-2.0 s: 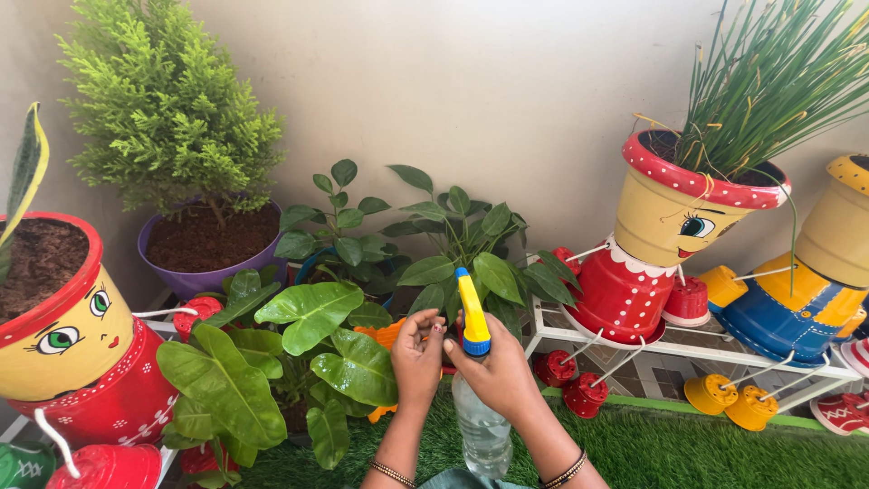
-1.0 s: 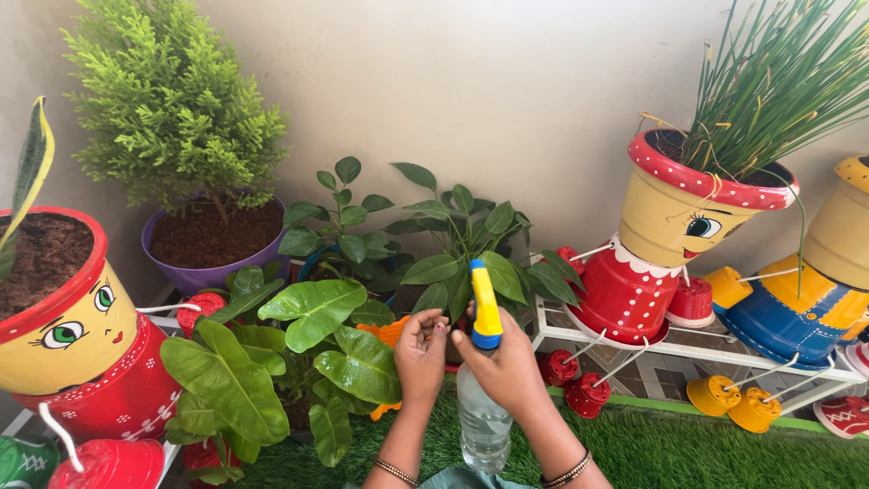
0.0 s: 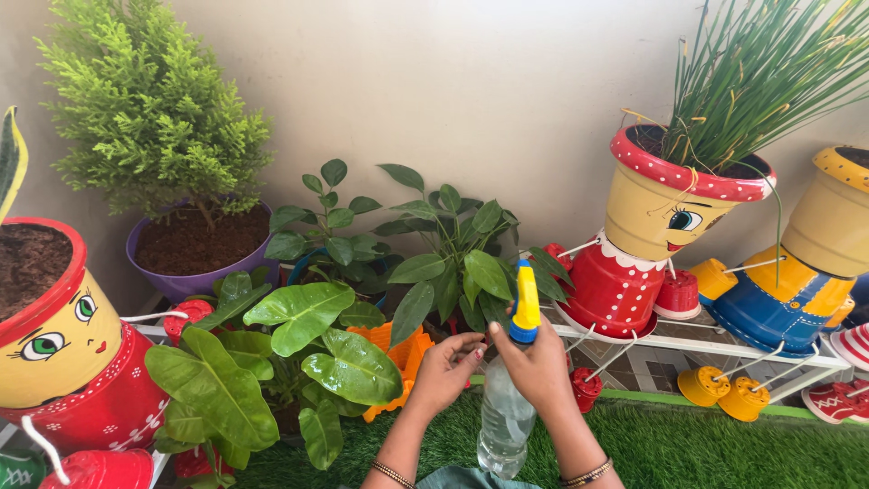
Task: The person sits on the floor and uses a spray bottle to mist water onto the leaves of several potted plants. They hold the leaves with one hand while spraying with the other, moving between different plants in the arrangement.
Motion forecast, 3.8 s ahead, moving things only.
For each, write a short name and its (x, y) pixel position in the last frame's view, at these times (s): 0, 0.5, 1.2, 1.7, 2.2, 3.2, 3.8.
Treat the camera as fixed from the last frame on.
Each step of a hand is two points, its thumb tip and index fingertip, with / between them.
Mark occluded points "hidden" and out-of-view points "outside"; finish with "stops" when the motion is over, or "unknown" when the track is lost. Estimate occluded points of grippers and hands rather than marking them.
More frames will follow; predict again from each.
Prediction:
clear spray bottle with yellow and blue nozzle: (513, 374) (556, 404) (547, 434) (528, 448) (519, 450) (503, 442) (488, 405)
left hand: (481, 354)/(482, 336) (490, 367)/(489, 350) (503, 360)/(494, 329) (489, 345)/(494, 325) (484, 344)/(493, 326) (459, 335)/(462, 318) (432, 326)/(418, 304)
right hand: (494, 328)/(512, 315) (531, 358)/(552, 348) (525, 389)/(545, 368) (501, 411)/(525, 379) (494, 418)/(515, 383) (477, 416)/(495, 382) (458, 371)/(472, 350)

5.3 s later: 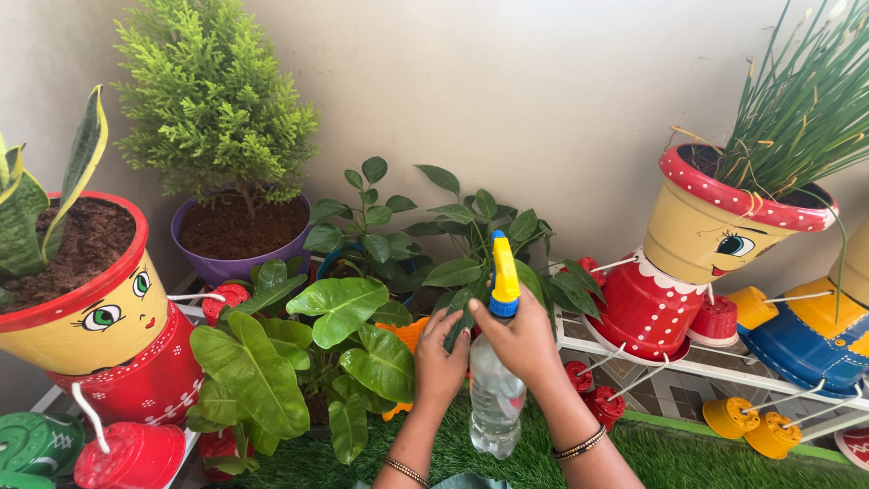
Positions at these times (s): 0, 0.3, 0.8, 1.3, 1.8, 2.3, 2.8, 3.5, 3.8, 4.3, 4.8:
clear spray bottle with yellow and blue nozzle: (498, 353) (514, 360) (554, 364) (579, 392) (582, 413) (538, 430) (509, 442) (506, 438) (512, 437) (509, 447) (479, 442)
left hand: (465, 332)/(457, 312) (465, 332)/(460, 314) (468, 334)/(461, 315) (469, 336)/(462, 318) (469, 338)/(463, 320) (470, 337)/(464, 319) (468, 335)/(464, 318) (466, 332)/(461, 316) (463, 332)/(458, 315) (471, 349)/(479, 338) (451, 327)/(452, 297)
right hand: (472, 305)/(492, 286) (491, 305)/(511, 295) (541, 306)/(556, 303) (565, 334)/(581, 330) (569, 360)/(586, 354) (510, 383)/(531, 360) (477, 402)/(496, 385) (477, 395)/(496, 377) (486, 388)/(507, 369) (481, 410)/(501, 398) (448, 410)/(473, 389)

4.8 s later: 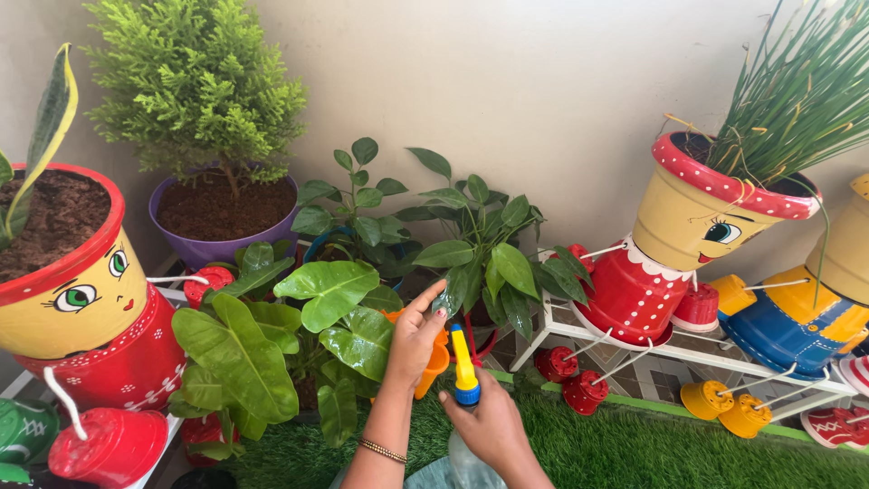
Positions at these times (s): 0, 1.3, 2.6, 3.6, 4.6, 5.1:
clear spray bottle with yellow and blue nozzle: (471, 427) (480, 437) (488, 406) (483, 369) (489, 342) (483, 336)
left hand: (444, 313)/(445, 284) (438, 302)/(436, 277) (469, 325)/(483, 327) (471, 321)/(493, 327) (493, 338)/(490, 307) (489, 336)/(486, 307)
right hand: (441, 395)/(465, 375) (452, 407)/(473, 373) (454, 373)/(469, 350) (453, 319)/(472, 309) (462, 279)/(480, 281) (451, 279)/(467, 277)

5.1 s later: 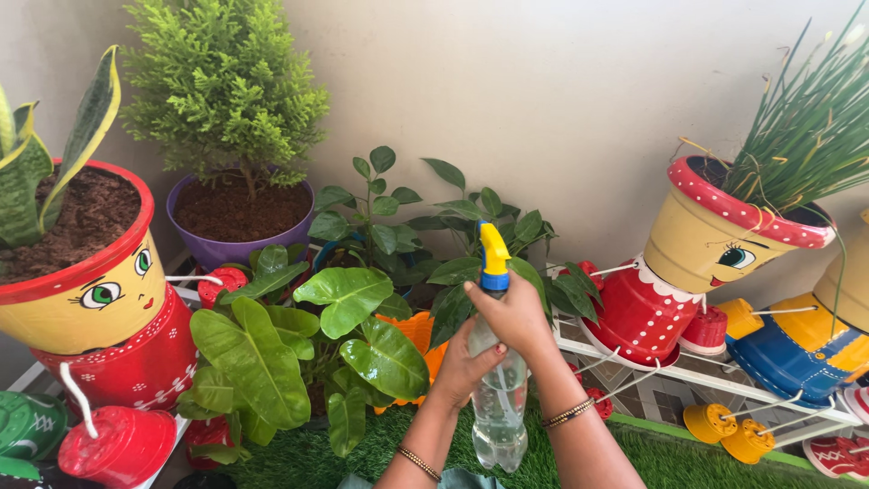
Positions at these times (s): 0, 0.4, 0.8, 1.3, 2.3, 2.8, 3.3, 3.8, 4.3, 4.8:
clear spray bottle with yellow and blue nozzle: (497, 346) (497, 344) (520, 355) (524, 364) (513, 363) (520, 371) (528, 382) (547, 409) (504, 442) (497, 448)
left hand: (504, 347)/(500, 318) (505, 345)/(499, 306) (533, 359)/(526, 318) (538, 368)/(531, 328) (525, 367)/(518, 325) (532, 378)/(524, 335) (538, 399)/(534, 351) (519, 369)/(514, 339) (442, 327)/(439, 327) (432, 325)/(433, 323)
right hand: (469, 287)/(484, 286) (478, 277)/(494, 277) (510, 287)/(526, 288) (514, 299)/(524, 291) (496, 303)/(508, 286) (504, 312)/(517, 292) (514, 326)/(525, 306) (531, 363)/(544, 342) (476, 411)/(488, 391) (470, 418)/(484, 390)

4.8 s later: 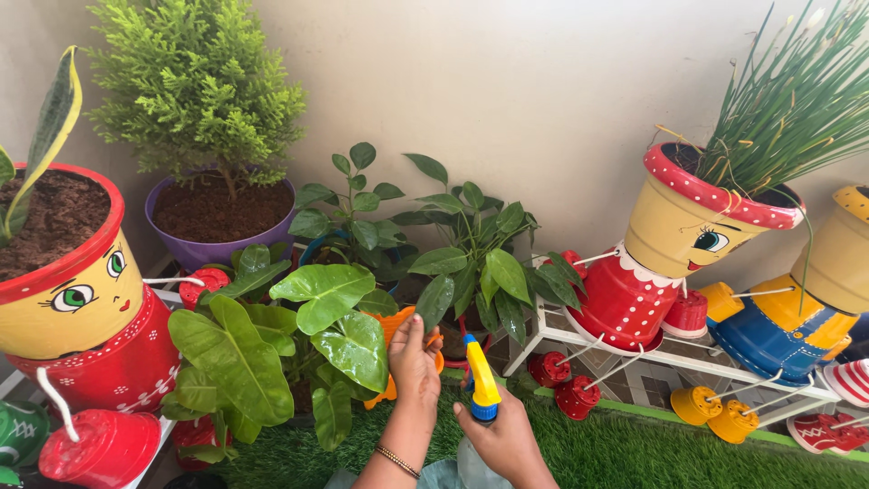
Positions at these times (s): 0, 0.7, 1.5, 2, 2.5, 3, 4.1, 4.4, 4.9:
clear spray bottle with yellow and blue nozzle: (482, 437) (482, 434) (487, 435) (499, 432) (507, 434) (506, 436) (500, 431) (499, 427) (491, 421)
left hand: (416, 319)/(418, 317) (424, 326)/(425, 324) (452, 334)/(452, 327) (446, 331)/(451, 328) (463, 337)/(490, 329) (450, 317)/(481, 306) (419, 307)/(456, 294) (407, 305)/(444, 292) (404, 305)/(439, 291)
right hand: (455, 410)/(469, 381) (458, 410)/(470, 386) (461, 410)/(471, 386) (478, 401)/(490, 384) (486, 400)/(498, 383) (485, 404)/(497, 386) (478, 399)/(492, 381) (478, 394)/(492, 383) (470, 388)/(485, 386)

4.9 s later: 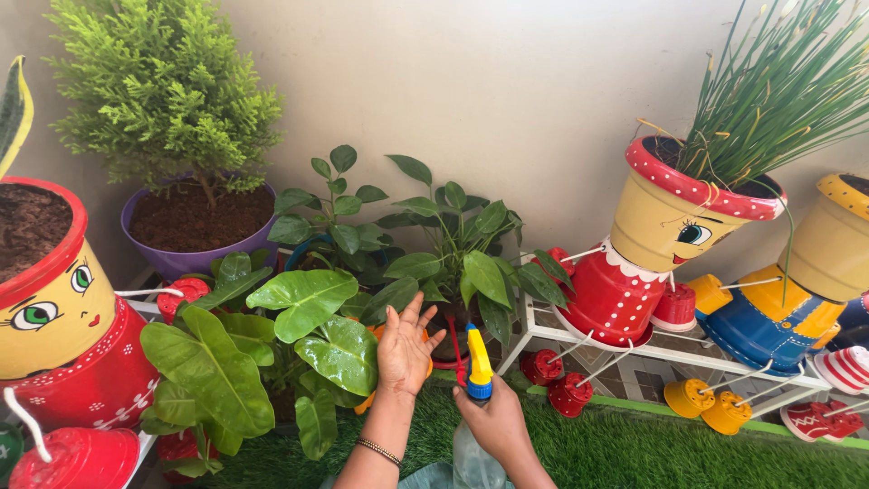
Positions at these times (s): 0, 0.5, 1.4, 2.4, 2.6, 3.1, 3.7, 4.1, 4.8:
clear spray bottle with yellow and blue nozzle: (478, 422) (478, 420) (480, 422) (508, 434) (497, 436) (489, 429) (488, 436) (496, 442) (497, 436)
left hand: (386, 308)/(423, 293) (384, 309)/(422, 294) (401, 312)/(410, 304) (469, 328)/(464, 305) (479, 336)/(481, 314) (446, 336)/(482, 338) (447, 335)/(478, 340) (450, 335)/(477, 340) (448, 333)/(476, 333)
right hand: (456, 389)/(472, 387) (456, 385)/(471, 381) (458, 390)/(474, 386) (482, 412)/(494, 381) (471, 413)/(484, 384) (463, 401)/(477, 386) (462, 414)/(475, 389) (470, 425)/(483, 393) (473, 417)/(487, 383)

